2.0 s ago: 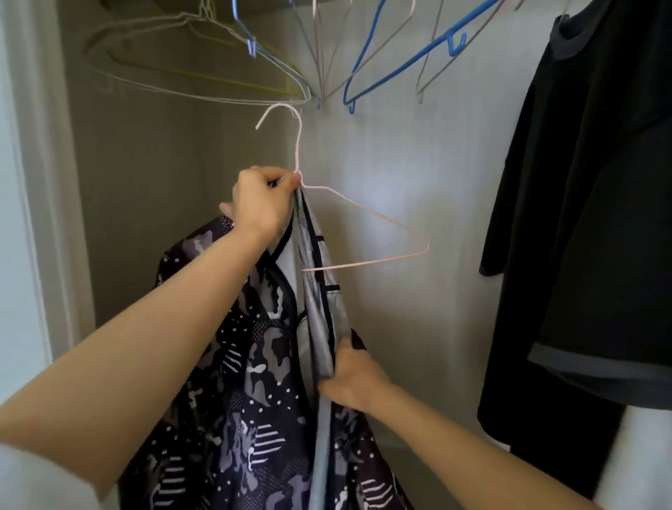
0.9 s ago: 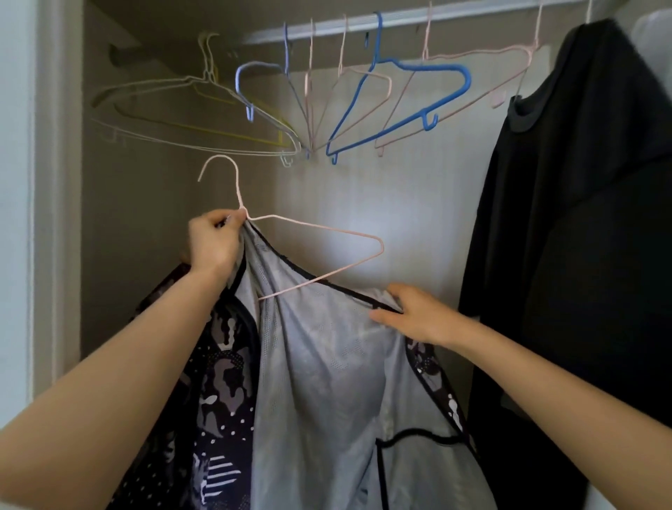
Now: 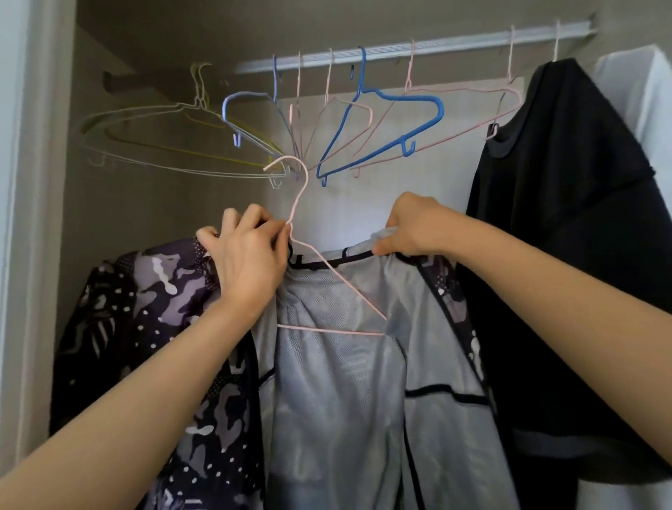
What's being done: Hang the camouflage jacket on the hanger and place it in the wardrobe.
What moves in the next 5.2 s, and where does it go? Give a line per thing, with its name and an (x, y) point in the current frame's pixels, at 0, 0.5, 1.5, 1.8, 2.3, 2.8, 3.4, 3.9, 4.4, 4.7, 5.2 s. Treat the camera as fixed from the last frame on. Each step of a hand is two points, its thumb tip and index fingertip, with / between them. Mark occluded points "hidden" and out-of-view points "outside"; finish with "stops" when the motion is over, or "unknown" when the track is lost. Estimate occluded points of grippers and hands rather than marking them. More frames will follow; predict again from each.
camouflage jacket: (304, 384) (286, 386) (323, 387) (334, 402) (347, 402) (358, 406) (364, 403) (336, 403) (308, 399) (304, 386) (314, 376)
pale pink wire hanger: (299, 273) (320, 254) (310, 249) (339, 251) (339, 280) (339, 277) (347, 262) (314, 277) (298, 268) (321, 273) (294, 237)
left hand: (282, 222)/(281, 233) (306, 205)/(308, 217) (296, 223)/(304, 228) (333, 246)/(340, 248) (284, 272)/(286, 259) (256, 271)/(242, 273) (297, 260)/(280, 251) (282, 251)/(283, 263) (261, 243)/(258, 252) (284, 250)/(282, 249) (256, 214)/(258, 219)
right hand: (371, 247)/(394, 242) (388, 251)/(396, 265) (390, 284)/(391, 254) (356, 270)/(353, 261) (386, 289)/(377, 275) (397, 270)/(382, 257) (394, 250)/(378, 235) (381, 300)/(366, 272) (364, 306)/(392, 306) (406, 236)/(409, 245) (363, 260)/(348, 227)

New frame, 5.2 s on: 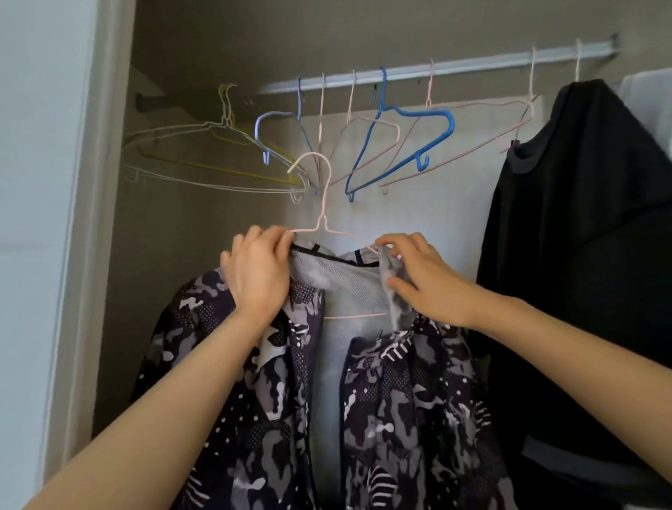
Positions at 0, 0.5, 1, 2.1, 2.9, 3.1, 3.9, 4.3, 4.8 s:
camouflage jacket: (341, 394) (359, 371) (444, 384) (626, 357) (543, 271) (517, 269) (478, 301) (495, 336) (545, 377)
pale pink wire hanger: (322, 252) (345, 232) (402, 225) (579, 157) (499, 71) (483, 88) (473, 124) (473, 124) hidden
left hand: (285, 230)/(285, 234) (306, 216)/(307, 211) (368, 225)/(367, 224) (534, 170)/(506, 141) (565, 235)/(523, 164) (527, 246)/(489, 175) (477, 268)/(480, 225) (495, 321)/(475, 274) (479, 456)/(452, 392)
right hand: (390, 277)/(375, 243) (416, 254)/(418, 260) (513, 262)/(509, 262) outside (531, 82)/(517, 82) (523, 107)/(504, 108) (479, 205)/(479, 168) (481, 263)/(480, 227) (493, 399)/(476, 340)

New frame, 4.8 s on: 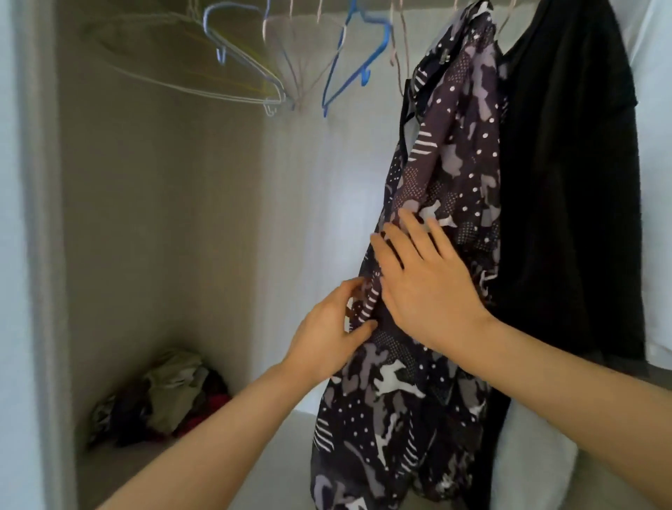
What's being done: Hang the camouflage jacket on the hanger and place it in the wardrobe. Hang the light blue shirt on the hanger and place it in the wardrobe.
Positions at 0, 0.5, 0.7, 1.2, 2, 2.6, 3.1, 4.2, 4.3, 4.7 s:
left hand: (375, 321)/(366, 277) (159, 456)/(168, 417) outside outside unknown
right hand: (387, 277)/(385, 234) (228, 434)/(217, 386) outside/(81, 493) outside outside outside outside outside outside outside

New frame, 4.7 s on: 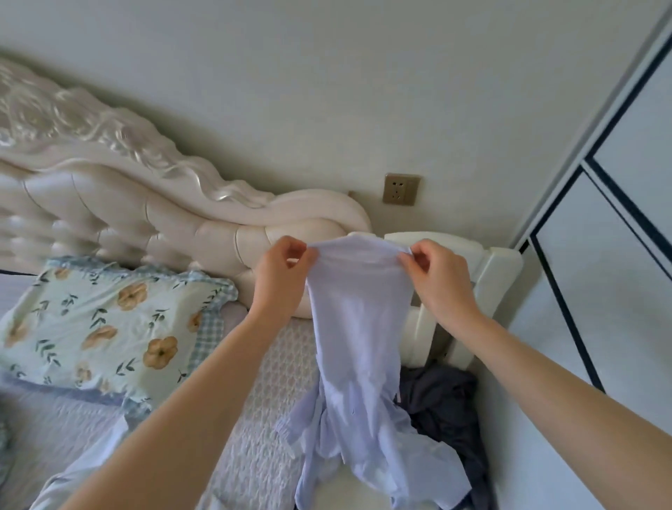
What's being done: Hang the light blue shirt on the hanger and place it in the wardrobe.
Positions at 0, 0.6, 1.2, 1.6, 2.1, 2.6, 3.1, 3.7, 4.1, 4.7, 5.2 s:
light blue shirt: (362, 373) (389, 356) (395, 338) (387, 336) (428, 380) (477, 426) outside outside outside hidden hidden
left hand: (312, 249)/(309, 254) (393, 138)/(393, 144) (429, 25)/(429, 34) (353, 50)/(352, 59) (428, 252)/(433, 242) (451, 307)/(422, 326) unknown
right hand: (402, 252)/(413, 271) (447, 233)/(457, 221) (384, 254)/(408, 276) (471, 236)/(467, 265) (585, 162)/(562, 198) outside unknown

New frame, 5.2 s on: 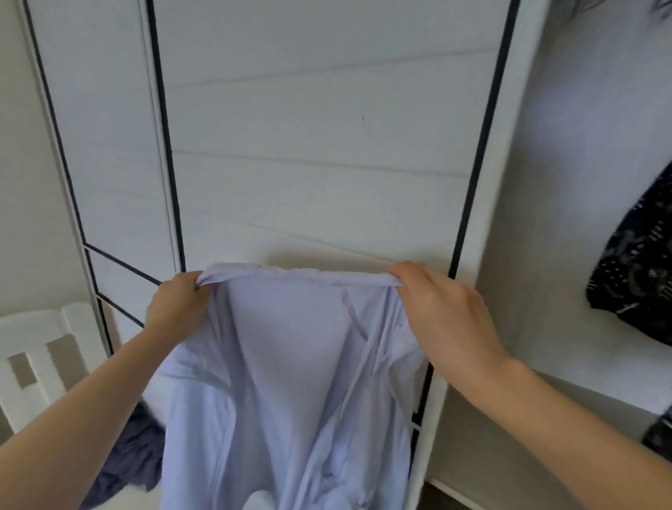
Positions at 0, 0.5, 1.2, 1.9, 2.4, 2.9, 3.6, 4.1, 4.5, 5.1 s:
light blue shirt: (294, 384) (440, 383) (632, 396) outside outside (622, 204) (613, 158) (603, 149) (623, 144) (588, 183)
left hand: (202, 281)/(203, 299) (321, 267)/(312, 286) (519, 250)/(499, 258) (607, 71)/(544, 117) (597, 51)/(575, 77) outside/(649, 27) outside/(648, 25) outside/(643, 27) (658, 25)/(624, 43) (658, 41)/(610, 54)
right hand: (416, 307)/(400, 290) (570, 261)/(560, 260) outside outside outside outside outside outside outside outside

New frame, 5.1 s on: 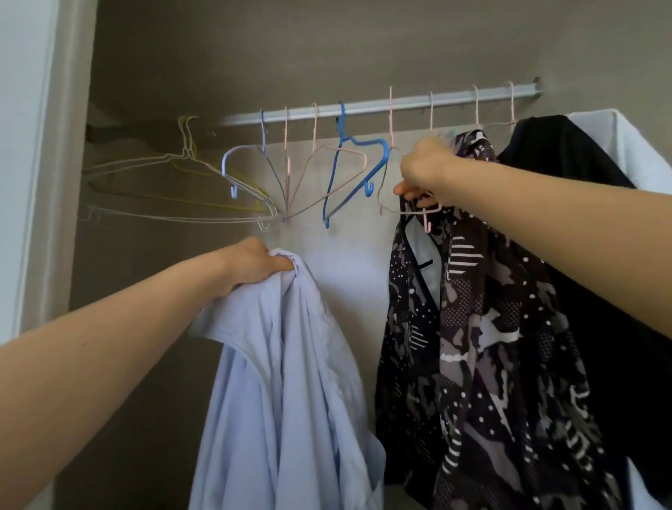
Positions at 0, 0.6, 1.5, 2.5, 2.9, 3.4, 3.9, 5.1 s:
light blue shirt: (284, 389) (263, 500) outside outside outside outside outside outside
pink hanger with small hooks: (399, 179) (408, 341) (417, 422) (356, 423) (351, 423) (341, 415) (340, 429) (344, 425)
left hand: (293, 260)/(271, 266) (281, 310)/(260, 320) (237, 350)/(219, 351) (266, 348)/(250, 337) (303, 333)/(291, 331) (239, 320)/(239, 315) (314, 335)/(316, 345) (277, 355)/(253, 345)
right hand: (410, 165)/(403, 167) (433, 332)/(420, 338) (532, 437)/(524, 469) (435, 420)/(434, 459) (427, 428)/(420, 456) (423, 439)/(413, 462) (401, 449)/(393, 471) (423, 454)/(414, 472)

